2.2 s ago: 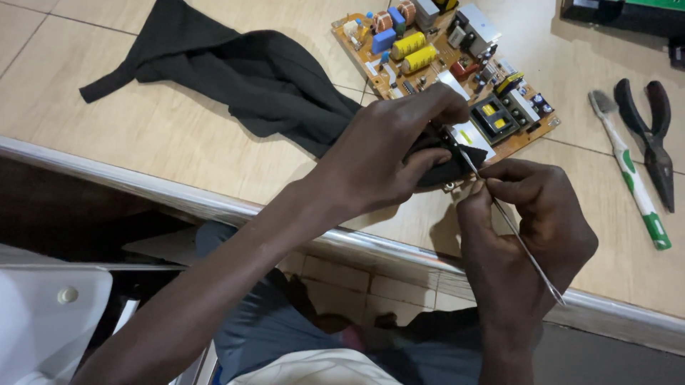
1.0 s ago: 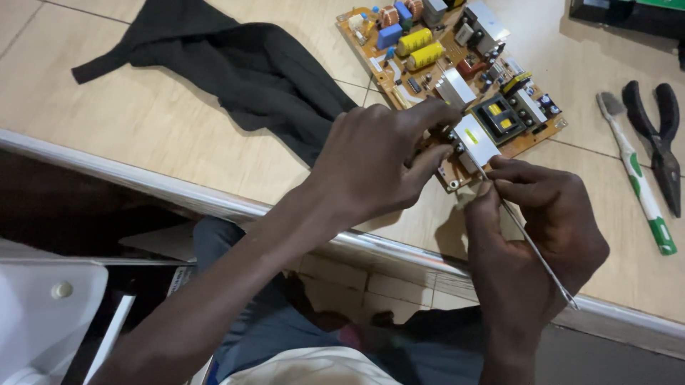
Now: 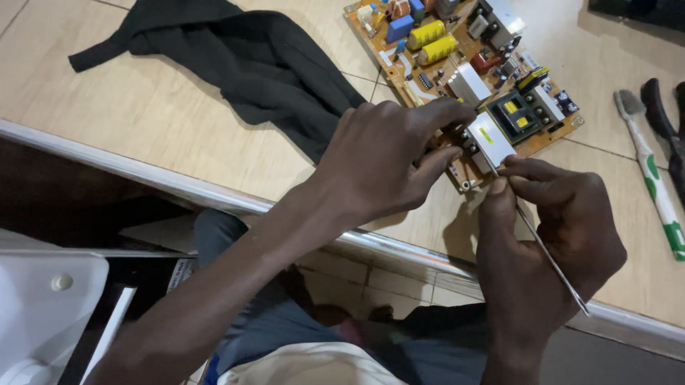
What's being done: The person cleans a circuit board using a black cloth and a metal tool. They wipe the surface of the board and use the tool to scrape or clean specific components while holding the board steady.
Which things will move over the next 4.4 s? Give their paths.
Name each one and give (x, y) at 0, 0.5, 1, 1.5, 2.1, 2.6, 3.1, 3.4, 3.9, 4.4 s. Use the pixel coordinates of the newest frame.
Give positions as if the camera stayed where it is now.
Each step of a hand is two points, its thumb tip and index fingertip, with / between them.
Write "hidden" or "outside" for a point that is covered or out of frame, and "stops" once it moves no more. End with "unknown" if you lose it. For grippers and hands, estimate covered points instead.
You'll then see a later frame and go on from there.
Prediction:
black cloth: (252, 64) (247, 77) (227, 86) (256, 60) (256, 62) (245, 60) (252, 57) (251, 57) (244, 57) (251, 56)
long metal needle tool: (529, 225) (601, 241) (588, 238) (585, 237) (587, 234) (579, 230) (582, 232) (565, 232) (516, 231) (515, 243)
left hand: (454, 152)/(468, 107) (454, 137)/(442, 108) (448, 157)/(442, 155) (483, 154)/(517, 122) (489, 171)/(513, 122) (444, 120)/(510, 135) (469, 130)/(498, 137) (463, 142)/(506, 131) (470, 147)/(503, 132) (448, 140)/(474, 124)
right hand: (507, 177)/(515, 191) (578, 189)/(596, 195) (571, 191)/(566, 194) (568, 185)/(559, 192) (570, 185)/(562, 185) (568, 188)/(560, 184) (571, 188)/(557, 184) (543, 184)/(560, 186) (502, 193)/(500, 185) (497, 209)/(495, 195)

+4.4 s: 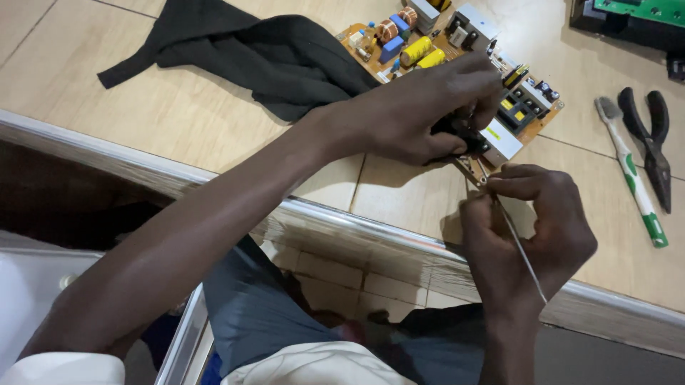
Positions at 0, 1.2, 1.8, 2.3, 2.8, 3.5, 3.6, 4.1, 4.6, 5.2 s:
black cloth: (273, 62) (271, 64) (272, 65) (275, 62) (272, 61) (274, 65) (274, 65) (275, 67) (291, 71) (338, 101)
long metal needle tool: (512, 229) (537, 210) (538, 200) (539, 199) (537, 202) (596, 211) (597, 212) (527, 213) (512, 230) (508, 230)
left hand: (450, 138)/(474, 123) (474, 130)/(480, 126) (471, 132)/(480, 126) (467, 130)/(477, 130) (461, 130)/(471, 131) (466, 83)/(474, 73) (459, 78)/(462, 63) (454, 139)/(468, 120) (425, 107)/(415, 94) (496, 128)/(509, 103)
right hand: (495, 199)/(493, 186) (499, 167)/(509, 170) (498, 157)/(514, 168) (499, 159)/(510, 169) (508, 165)/(511, 170) (564, 177)/(586, 189) (565, 179)/(582, 186) (496, 167)/(503, 178) (494, 176)/(509, 201) (503, 197)/(503, 219)

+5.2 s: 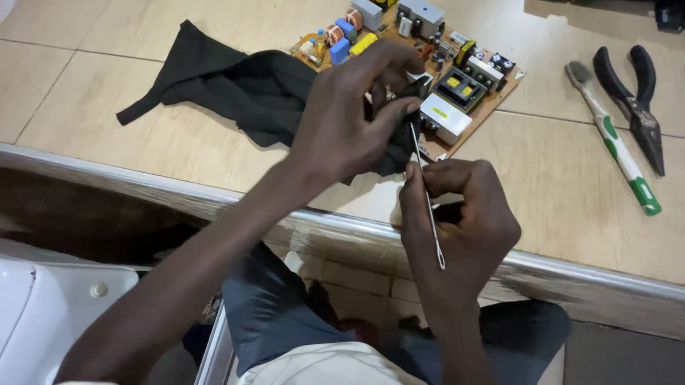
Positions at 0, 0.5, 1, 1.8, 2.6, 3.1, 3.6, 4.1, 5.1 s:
black cloth: (257, 94) (264, 96) (264, 93) (255, 93) (259, 93) (258, 93) (259, 90) (255, 87) (244, 83)
long metal needle tool: (427, 197) (421, 176) (440, 197) (422, 183) (416, 178) (408, 186) (420, 175) (419, 197) (428, 144)
left hand: (421, 100)/(418, 73) (406, 95)/(425, 88) (428, 86)/(430, 79) (424, 87)/(424, 80) (430, 92)/(413, 81) (419, 74)/(408, 64) (427, 87)/(410, 75) (392, 98)/(420, 101) (400, 100)/(419, 99)
right hand: (418, 164)/(422, 187) (389, 168)/(413, 136) (439, 176)/(458, 158) (422, 159)/(423, 160) (413, 157)/(417, 158) (404, 175)/(402, 163) (418, 163)/(413, 148) (417, 178)/(418, 173) (406, 129)/(408, 121)

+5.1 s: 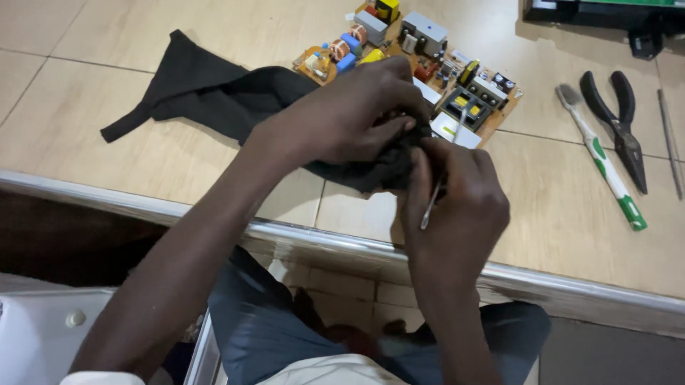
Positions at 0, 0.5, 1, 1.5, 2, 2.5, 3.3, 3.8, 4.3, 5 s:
black cloth: (252, 103) (250, 101) (248, 100) (288, 160) (239, 135) (224, 134) (275, 156) (272, 148) (277, 146) (268, 147)
long metal needle tool: (444, 169) (441, 177) (446, 182) (445, 234) (394, 221) (599, 119) (488, 240) (469, 220) (453, 213) (438, 209)
left hand: (410, 121)/(428, 121) (384, 97)/(425, 111) (394, 112)/(410, 121) (385, 87)/(426, 113) (365, 180)/(356, 179) (335, 128)/(336, 112) (419, 161)/(420, 146) (423, 153)/(430, 119) (424, 132)/(432, 124) (419, 144)/(430, 120)
right hand: (422, 153)/(423, 145) (423, 178)/(423, 166) (427, 180)/(425, 169) (425, 229)/(419, 213) (374, 212)/(370, 199) (573, 105)/(570, 89) (479, 219)/(477, 188) (461, 207)/(456, 201) (446, 202)/(448, 195) (440, 211)/(435, 210)

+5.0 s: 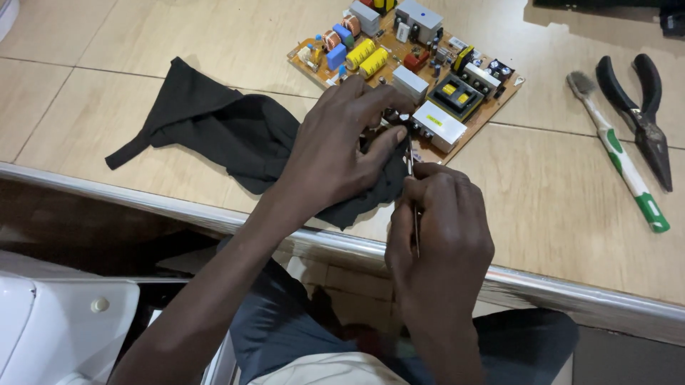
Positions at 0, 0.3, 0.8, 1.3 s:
long metal needle tool: (413, 198) (426, 212) (408, 195) (404, 180)
right hand: (415, 200)/(409, 198) (424, 213)/(421, 207) (408, 204)/(404, 193) (399, 200)/(399, 193)

